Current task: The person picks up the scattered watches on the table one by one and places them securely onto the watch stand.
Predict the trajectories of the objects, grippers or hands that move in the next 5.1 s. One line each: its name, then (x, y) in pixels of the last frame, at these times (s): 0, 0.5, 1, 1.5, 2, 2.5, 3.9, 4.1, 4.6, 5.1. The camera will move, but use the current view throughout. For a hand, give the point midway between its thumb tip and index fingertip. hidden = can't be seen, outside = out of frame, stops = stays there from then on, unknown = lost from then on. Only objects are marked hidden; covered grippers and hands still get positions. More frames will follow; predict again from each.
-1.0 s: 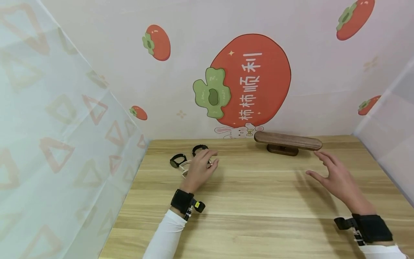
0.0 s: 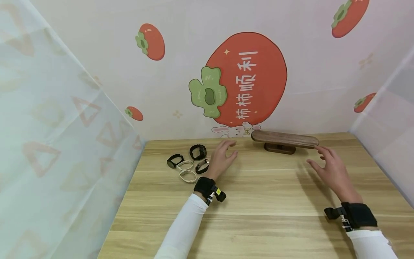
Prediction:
wooden watch stand: (284, 140) (284, 140) (284, 140) (284, 140) (284, 140) (283, 140) (280, 145) (278, 146) (273, 148) (269, 151)
left hand: (235, 147) (242, 142) (247, 138) (249, 134) (252, 134) (254, 133) (252, 141) (250, 142) (246, 145) (240, 148)
right hand: (311, 155) (314, 153) (314, 150) (315, 146) (314, 144) (312, 144) (309, 148) (307, 149) (302, 151) (297, 153)

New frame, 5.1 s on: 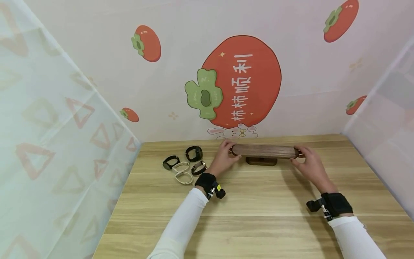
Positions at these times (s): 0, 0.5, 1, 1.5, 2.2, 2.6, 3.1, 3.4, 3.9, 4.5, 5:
wooden watch stand: (264, 153) (259, 155) (254, 158) (249, 159) (243, 160) stops
left hand: (236, 150) (232, 153) (225, 157) (221, 159) (215, 160) (213, 161) (210, 159) (206, 160) (202, 163) stops
right hand: (292, 154) (287, 156) (281, 158) (276, 159) (270, 159) stops

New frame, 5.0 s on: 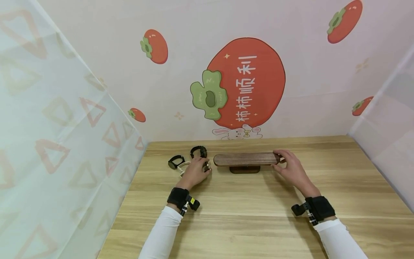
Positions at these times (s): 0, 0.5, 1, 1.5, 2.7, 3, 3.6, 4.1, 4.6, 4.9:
white-faced watch with brown strap: (206, 167) (205, 166) (205, 165) (205, 163) (205, 160) (206, 160) (212, 160) (214, 159) stops
left hand: (207, 166) (206, 165) (205, 165) (205, 164) (206, 162) (207, 162) (212, 161) stops

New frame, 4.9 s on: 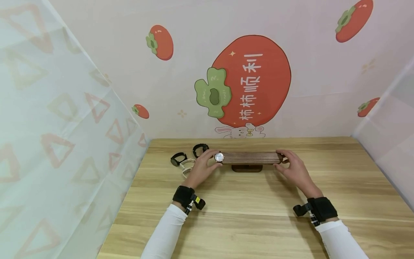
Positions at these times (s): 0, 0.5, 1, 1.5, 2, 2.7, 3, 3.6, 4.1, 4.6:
white-faced watch with brown strap: (219, 158) (220, 157) (220, 157) (222, 158) (222, 157) (229, 157) (231, 157) (231, 158) (234, 158) (238, 158)
left hand: (218, 158) (218, 158) (219, 158) (221, 158) (221, 158) (229, 158) (229, 158) (228, 159) (232, 159) (236, 158)

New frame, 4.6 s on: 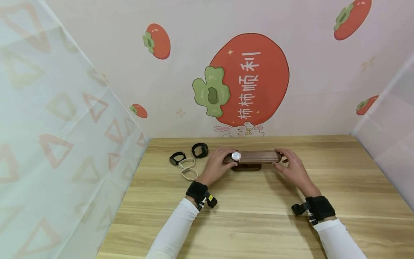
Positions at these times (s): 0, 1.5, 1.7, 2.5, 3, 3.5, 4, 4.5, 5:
left hand: (234, 158) (238, 157) (239, 157) (239, 158) (227, 152) (212, 150) (206, 150) stops
right hand: (272, 157) (272, 157) (272, 157) (272, 157) (272, 158) (273, 159) (265, 169) (253, 182) (249, 184)

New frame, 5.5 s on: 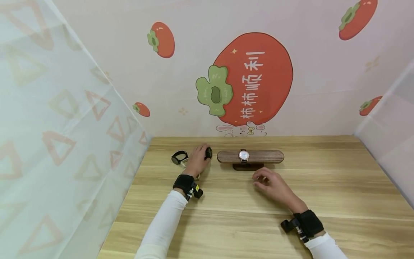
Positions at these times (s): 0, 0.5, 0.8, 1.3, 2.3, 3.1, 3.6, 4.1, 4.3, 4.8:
chunky black round watch: (207, 153) (207, 153) (208, 153) (208, 152) (211, 159) (222, 163) (228, 168) (237, 170) (241, 171) (242, 171)
left hand: (207, 152) (207, 153) (208, 152) (207, 151) (210, 157) (218, 163) (224, 167) (231, 169) (234, 170) (235, 169)
right hand: (251, 182) (250, 183) (250, 183) (250, 183) (250, 184) (248, 183) (246, 179) (245, 169) (245, 166) (244, 170)

